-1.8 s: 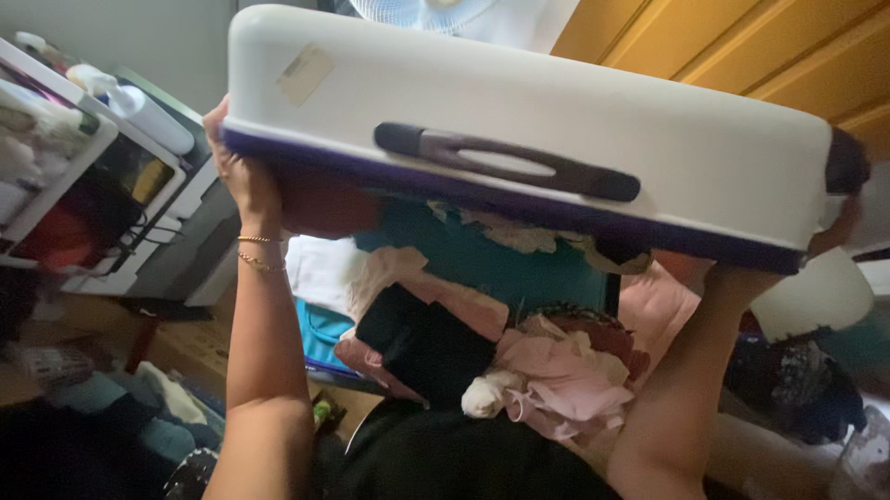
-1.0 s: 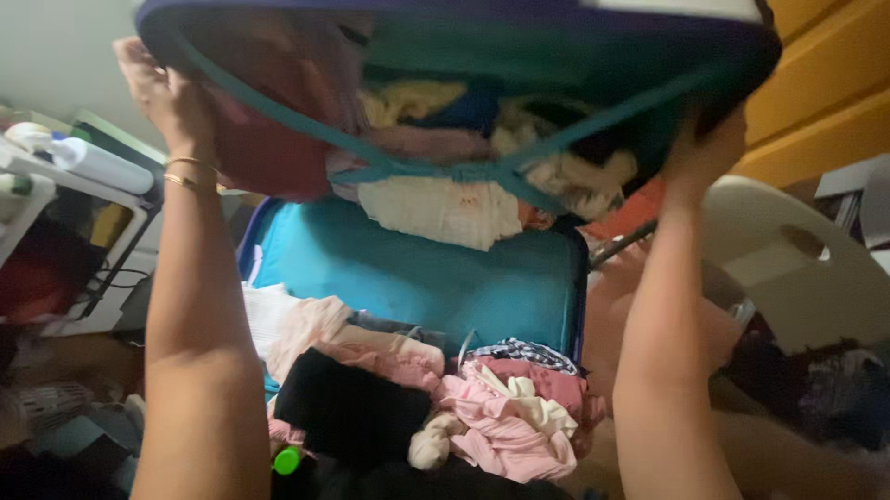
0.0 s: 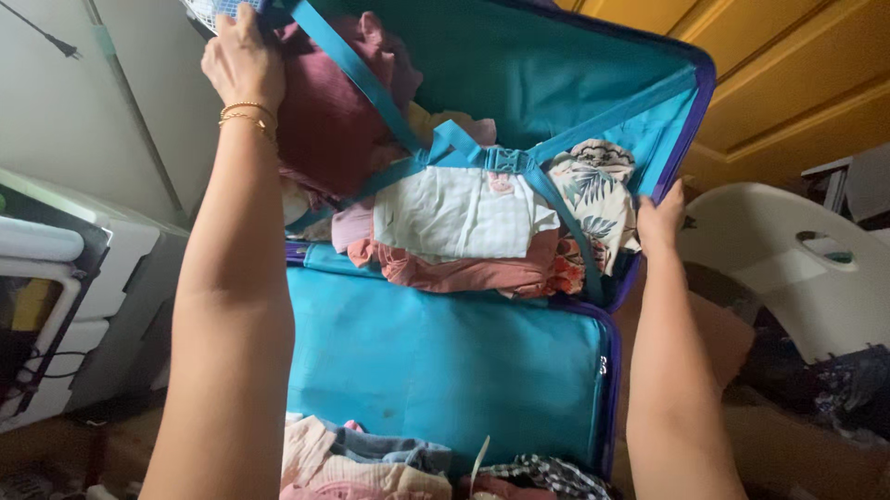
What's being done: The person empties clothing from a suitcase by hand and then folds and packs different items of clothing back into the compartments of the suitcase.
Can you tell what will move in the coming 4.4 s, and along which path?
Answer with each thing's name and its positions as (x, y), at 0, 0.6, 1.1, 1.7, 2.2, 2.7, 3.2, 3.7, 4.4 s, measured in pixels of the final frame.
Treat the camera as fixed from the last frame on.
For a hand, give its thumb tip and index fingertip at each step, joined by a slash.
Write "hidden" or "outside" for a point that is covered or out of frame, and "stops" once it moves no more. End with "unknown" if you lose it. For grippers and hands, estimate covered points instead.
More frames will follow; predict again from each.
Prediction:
white hard-shell suitcase with purple trim: (452, 271) (442, 274) (436, 285) (443, 269) (437, 264) (441, 262) (441, 245) (435, 230) (445, 224)
left hand: (263, 29)/(251, 22) (305, 79)/(294, 61) (321, 80)/(291, 70) (293, 145)/(280, 137) (294, 153)/(287, 151) (301, 157)/(285, 154) (304, 155)/(295, 148) (335, 127)/(313, 119) (350, 127)/(313, 109)
right hand: (644, 197)/(673, 180) (622, 247)/(635, 229) (619, 262)/(625, 238) (624, 241)/(631, 227) (611, 245)/(620, 223) (616, 247)/(613, 231) (613, 240)/(611, 226) (611, 213)/(615, 193) (577, 200)/(604, 188)

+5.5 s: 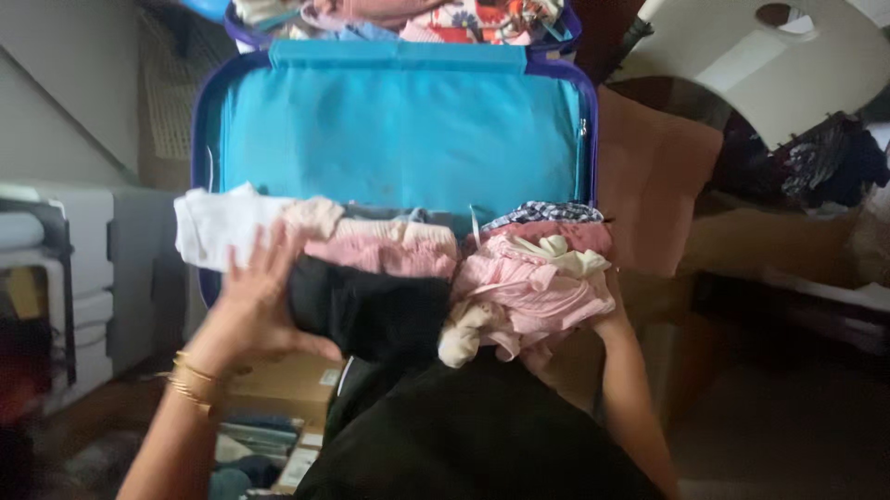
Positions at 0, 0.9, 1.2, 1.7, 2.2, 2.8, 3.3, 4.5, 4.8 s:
bundle of pale pink and checked clothes: (535, 278) (733, 172) (653, 134) (638, 168) stops
stack of folded black, pink and grey clothes: (373, 285) (421, 276) (413, 280) (413, 300) (463, 279) (551, 272) (648, 158) (629, 142) (629, 142)
rolled cream socks: (466, 335) (466, 335) (466, 335) (520, 265) (534, 252) (652, 262) (675, 200) hidden hidden
folded white garment: (227, 228) (227, 228) (227, 228) (227, 228) (227, 228) (227, 228) (227, 228) (216, 239) (306, 196)
left hand: (335, 365)/(295, 223) (364, 307)/(336, 212) (365, 317)/(314, 235) (383, 338)/(316, 258) (452, 316)/(389, 233) (460, 309)/(453, 259) (482, 313)/(475, 287) (426, 349)/(431, 322) (431, 359)/(444, 327)
right hand: (558, 295)/(603, 230) (695, 206)/(711, 208) (689, 178)/(706, 175) (511, 289)/(508, 270) (515, 281)/(518, 249) (578, 266)/(568, 251) (647, 174)/(650, 171) (249, 270)/(192, 271) (316, 207)/(294, 192)

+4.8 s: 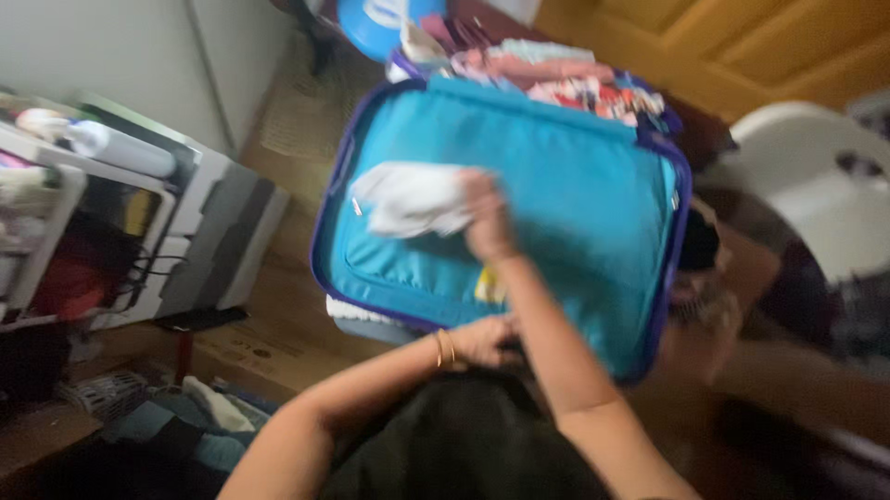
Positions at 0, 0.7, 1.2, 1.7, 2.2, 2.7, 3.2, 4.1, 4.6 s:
folded white garment: (413, 199) (755, 276) stops
teal zippered divider flap: (508, 215) (508, 215) (508, 215) (508, 215) (508, 215) (508, 215) (508, 215) (508, 215) (521, 197)
left hand: (517, 363)/(538, 337) (532, 337)/(543, 293) (521, 341)/(528, 328) (407, 330)/(407, 321) (449, 326)/(440, 320) (476, 322)/(461, 319) (473, 324)/(459, 322) (466, 322)/(458, 321) (426, 326)/(436, 305)
right hand: (479, 194)/(468, 176) (650, 230)/(658, 218) (359, 207)/(363, 197) (353, 206)/(355, 202) (406, 200)/(400, 185) (712, 215)/(705, 203) (732, 222)/(723, 215) (596, 345)/(594, 347) (356, 258)/(355, 260)

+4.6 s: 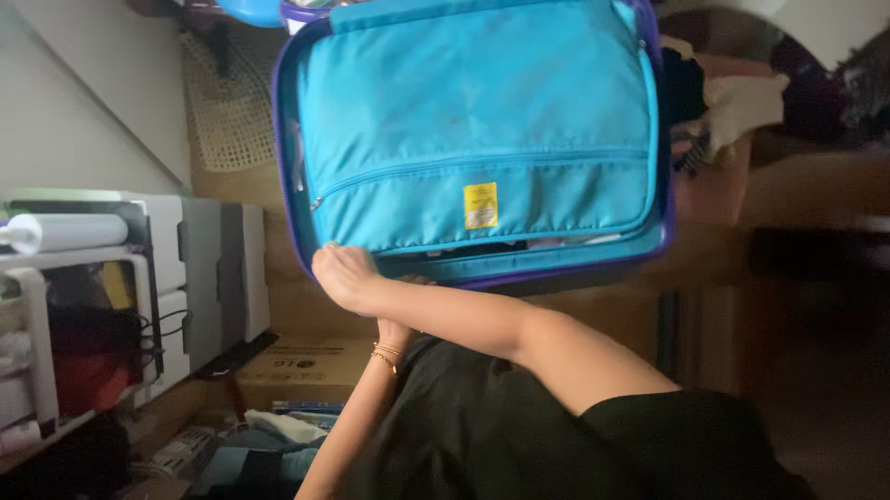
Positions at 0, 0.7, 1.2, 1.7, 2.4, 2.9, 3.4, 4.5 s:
teal zippered divider flap: (476, 132) (497, 149) (471, 131) (473, 130) (476, 131) (422, 101) (439, 53) (454, 26)
clothes stack topped by black garment with yellow stripes: hidden hidden hidden hidden hidden (552, 150) (552, 150) (584, 133)
left hand: (428, 302)/(429, 279) (450, 257)/(465, 222) (358, 259)/(328, 230) (320, 260)/(304, 249) (294, 248)/(293, 239) (295, 132)/(294, 125) (345, 110)/(323, 77) (573, 153)/(516, 103)
right hand: (328, 268)/(328, 270) (639, 203)/(634, 191) (598, 187)/(601, 183) (478, 243)/(459, 213) (486, 234)/(459, 227) (517, 48)/(498, 32) unknown

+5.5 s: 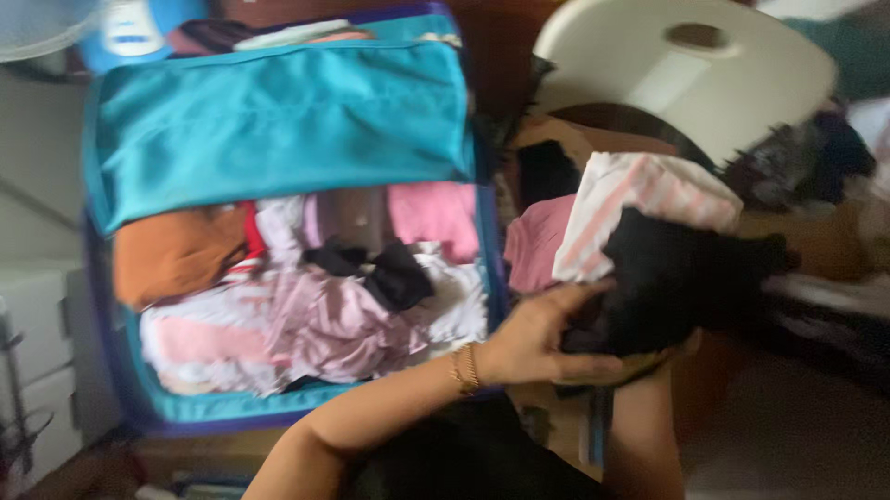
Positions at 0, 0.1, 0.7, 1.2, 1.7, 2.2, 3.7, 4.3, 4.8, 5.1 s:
clothes stack topped by black garment with yellow stripes: (661, 264) (660, 253) (633, 199) (607, 202) (565, 258) stops
folded bright pink garment and denim bundle: (432, 218) (432, 218) (448, 212) (430, 210) (502, 304) (621, 216) (625, 176) stops
clothes stack topped by rust-orange shirt: (181, 253) (181, 253) (181, 253) (181, 253) (181, 253) (181, 253) (177, 237) (182, 270) (550, 180) (688, 150)
left hand: (602, 367)/(603, 284) (590, 341)/(592, 267) (439, 222)/(390, 186) (423, 206)/(414, 201) (475, 325)/(463, 270) (417, 322)/(410, 298) (119, 252)/(150, 248) (124, 322)/(53, 237) (472, 229)/(401, 106) (672, 164)/(631, 63)
right hand: (656, 286)/(644, 271) (671, 276)/(661, 263) (653, 210)/(674, 208) (627, 215)/(638, 212) (619, 248)/(642, 242) (629, 208)/(638, 207) (229, 207)/(266, 196) (277, 247)/(283, 189) (611, 181)/(632, 143) (730, 184)/(736, 171)

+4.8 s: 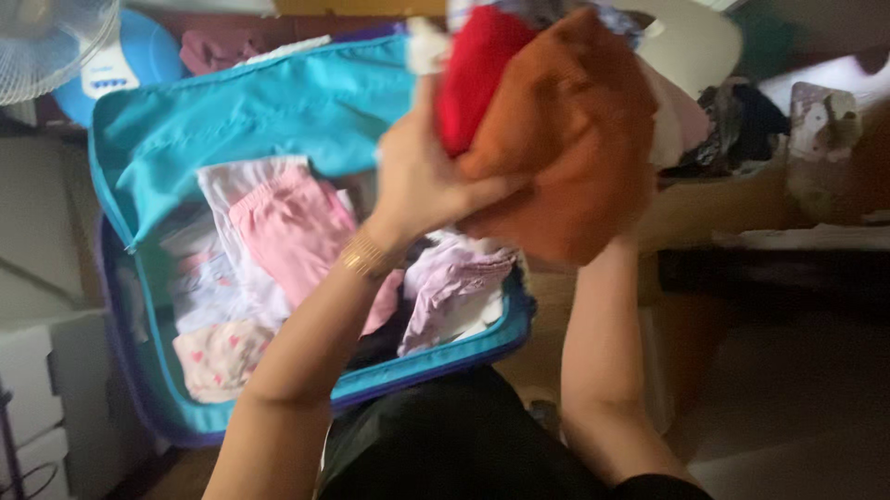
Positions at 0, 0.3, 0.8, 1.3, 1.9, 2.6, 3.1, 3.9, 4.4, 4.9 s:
clothes stack topped by rust-orange shirt: (556, 139) (653, 108) (578, 150) (563, 142) (574, 131) (526, 137) stops
clothes stack topped by pink shorts: (299, 243) (299, 243) (299, 243) (299, 243) (299, 243) (316, 254) (314, 271) (447, 152) (600, 152) (559, 167)
left hand: (516, 174)/(446, 84) (648, 113)/(599, 40) (567, 152)/(519, 139) (549, 137)/(499, 136) (593, 151)/(582, 108) (289, 233)/(252, 240) (280, 242)/(260, 215) (329, 285)/(286, 239) (347, 286)/(305, 239) (348, 285)/(303, 240)
right hand: (600, 138)/(608, 108) (691, 132)/(692, 124) (653, 157)/(671, 173) (583, 181)/(630, 153) (590, 171)/(615, 142) (319, 193)/(345, 180) (309, 218)/(323, 209) (496, 129)/(503, 93) (641, 139)/(633, 132) (587, 161)/(589, 169)

